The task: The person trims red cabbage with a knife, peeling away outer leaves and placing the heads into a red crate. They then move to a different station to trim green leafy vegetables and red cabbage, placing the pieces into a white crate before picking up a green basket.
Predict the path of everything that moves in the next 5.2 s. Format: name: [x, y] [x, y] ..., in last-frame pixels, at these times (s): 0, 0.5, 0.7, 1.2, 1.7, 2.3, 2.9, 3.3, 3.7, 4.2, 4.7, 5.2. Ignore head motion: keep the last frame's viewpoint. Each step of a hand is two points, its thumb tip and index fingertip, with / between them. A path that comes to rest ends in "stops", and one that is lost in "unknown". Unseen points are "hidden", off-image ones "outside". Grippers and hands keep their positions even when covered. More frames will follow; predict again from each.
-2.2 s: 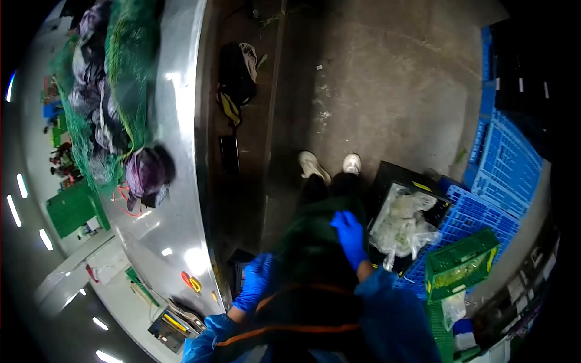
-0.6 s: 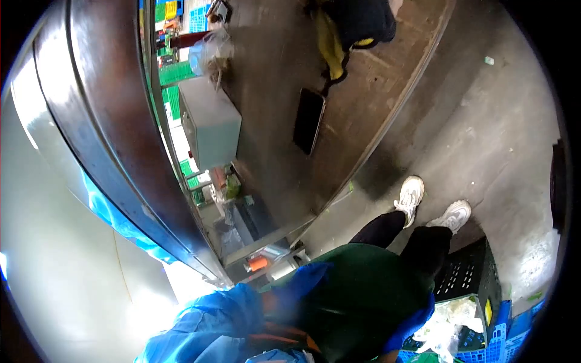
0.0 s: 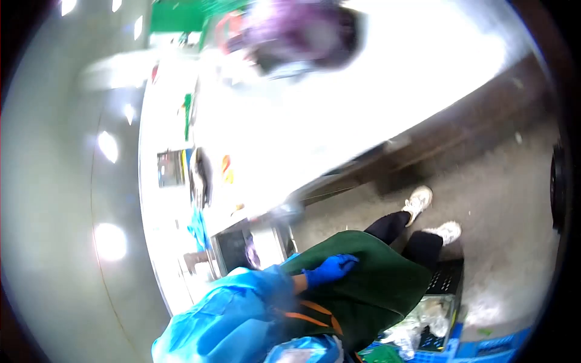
left hand: [353, 265]/[358, 260] [316, 278]/[320, 277] [300, 264]/[306, 261] [290, 262]/[298, 259] [299, 263]/[309, 253] [393, 119]/[384, 61] [360, 135]/[331, 95] [305, 119]/[284, 92] [411, 125]/[379, 64] [403, 120]/[397, 65] [340, 118]/[325, 78] [319, 130]/[318, 94]
right hand: [401, 312]/[404, 308] [388, 306]/[394, 299] [359, 305]/[367, 297] [359, 306]/[368, 299] [401, 326]/[406, 322] [420, 280]/[423, 277] [436, 273]/[438, 268] [434, 276]/[435, 271] [429, 276]/[430, 271] stops

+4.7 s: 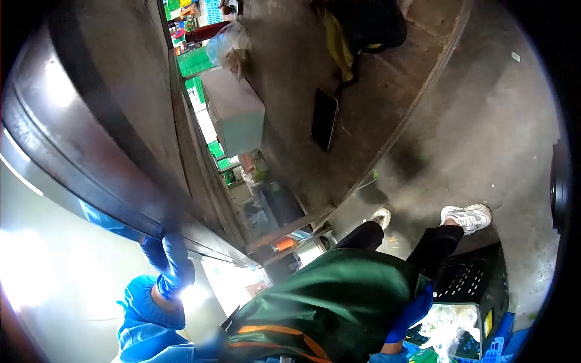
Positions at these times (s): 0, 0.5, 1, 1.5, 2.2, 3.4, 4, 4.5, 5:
left hand: [160, 236]/[150, 212] [151, 249]/[147, 228] [182, 240]/[149, 210] [151, 264]/[122, 232] [170, 244]/[145, 213] [152, 261]/[131, 224] [179, 254]/[151, 217] [205, 267]/[194, 249] [202, 270]/[191, 248]
right hand: [423, 292]/[427, 285] [425, 294]/[430, 286] [425, 291]/[427, 285] [451, 279]/[450, 280] [387, 315]/[402, 310] [413, 310]/[429, 300] [299, 291]/[307, 272] [269, 256]/[279, 242] [276, 271]/[289, 260]

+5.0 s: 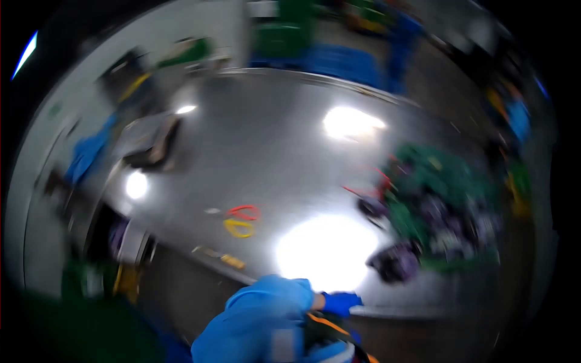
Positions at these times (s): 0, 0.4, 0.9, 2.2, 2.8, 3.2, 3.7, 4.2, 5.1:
left hand: [349, 315]/[363, 305] [352, 314]/[366, 305] [394, 275]/[395, 273] [333, 150]/[339, 155] [356, 154]/[391, 155] [395, 193]/[423, 201] [423, 240]/[441, 248] [448, 253]/[469, 260] [392, 225]/[398, 221]
right hand: [344, 324]/[345, 321] [333, 341]/[335, 339] [335, 343]/[334, 344] [338, 344]/[338, 341] [347, 343]/[346, 342] [391, 282]/[406, 267] [417, 290]/[422, 285] [417, 303]/[428, 297] [393, 325]/[389, 312]

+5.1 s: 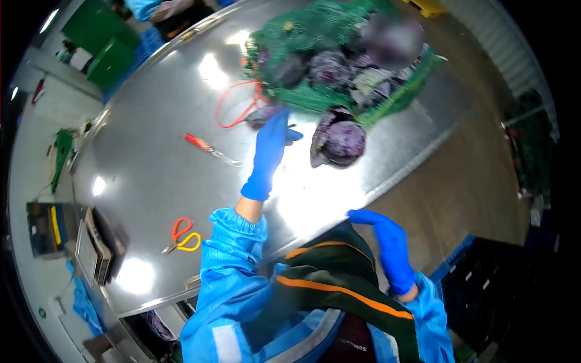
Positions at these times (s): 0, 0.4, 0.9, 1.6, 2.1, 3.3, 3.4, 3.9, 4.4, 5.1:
small red cabbage head: [341, 142] [341, 142] [341, 142] [341, 142] [331, 165] [304, 162] [309, 162] [291, 170] [268, 153] [296, 158]
red-handled curved knife: [211, 150] [212, 152] [316, 191] [387, 162] [364, 168] [316, 165] [318, 163] [332, 155] [372, 111] [340, 134]
left hand: [278, 122]/[283, 112] [203, 152]/[205, 139] [272, 209]/[254, 191] [249, 177]/[243, 162] [324, 188]/[310, 152] [314, 176]/[292, 148] [315, 178]/[295, 149] [297, 184]/[278, 157] [249, 169]/[256, 149] [286, 174]/[261, 133]
right hand: [371, 232]/[356, 218] [347, 244]/[341, 238] [323, 178]/[318, 170] [384, 157]/[383, 147] [359, 170]/[352, 162] [330, 185]/[321, 166] [332, 173]/[327, 151] [319, 158]/[324, 160] [355, 116]/[365, 103] [327, 142]/[330, 148]

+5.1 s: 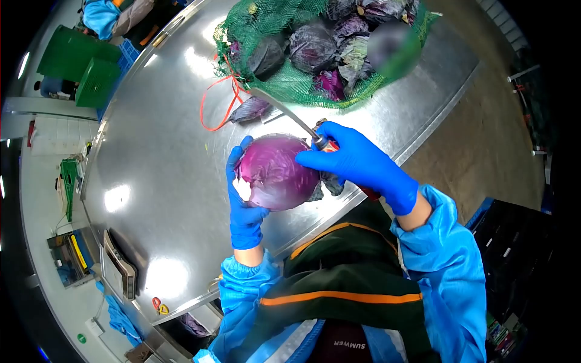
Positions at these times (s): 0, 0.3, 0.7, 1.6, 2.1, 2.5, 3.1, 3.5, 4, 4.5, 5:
small red cabbage head: [276, 172] [269, 176] [280, 183] [255, 169] [265, 174] [287, 184] [304, 176] [313, 179] [281, 186] [273, 166] [274, 163]
red-handled curved knife: [320, 141] [332, 135] [328, 142] [311, 138] [362, 95] [337, 163] [319, 173] [342, 114] [345, 124] [321, 139] [319, 141]
left hand: [267, 192]/[235, 146] [264, 199]/[233, 148] [275, 210]/[244, 153] [227, 195]/[240, 161] [239, 192]/[264, 164] [262, 176]/[270, 153] [319, 182]/[287, 159] [325, 189]/[304, 161] [286, 210]/[252, 177] [283, 193]/[237, 167] [272, 192]/[240, 152]
right hand: [306, 153]/[315, 152] [308, 153]/[314, 152] [318, 162]/[315, 152] [282, 174]/[277, 147] [336, 103]/[339, 97] [321, 171]/[315, 154] [344, 191]/[326, 173] [341, 141]/[337, 123] [327, 130]/[332, 127] [311, 151]/[313, 141] [300, 150]/[297, 137]

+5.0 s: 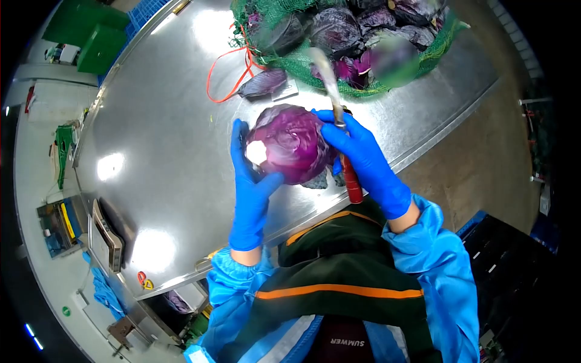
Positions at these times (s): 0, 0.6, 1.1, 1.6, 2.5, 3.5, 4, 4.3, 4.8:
small red cabbage head: [289, 144] [292, 168] [269, 150] [246, 160] [289, 173] [201, 149] [142, 82] stops
red-handled curved knife: [340, 127] [351, 109] [323, 146] [408, 99] [377, 145] [396, 157] [445, 98] [467, 44] [469, 40]
large pale-leaved red cabbage: [416, 10] [416, 10] [416, 10] [416, 10] [416, 10] [416, 10] [416, 10] [416, 10] [414, 31]
bunch of loose outer cabbage leaves: [325, 176] [325, 176] [325, 176] [325, 176] [325, 176] [325, 176] [426, 83] [441, 76] [441, 76]
left hand: [283, 175]/[252, 127] [304, 198]/[262, 142] [266, 175]/[248, 141] [238, 164]/[274, 136] [282, 164]/[287, 139] [237, 167]/[238, 149] [406, 70]/[403, 49] [416, 5]/[411, 10] [407, 11]/[402, 11]
right hand: [320, 134]/[315, 120] [335, 117]/[333, 110] [309, 169]/[308, 144] [386, 89]/[380, 83] [349, 149]/[345, 125] [396, 132]/[388, 128] [445, 86]/[443, 80] [461, 31]/[457, 26] [461, 29]/[451, 24]

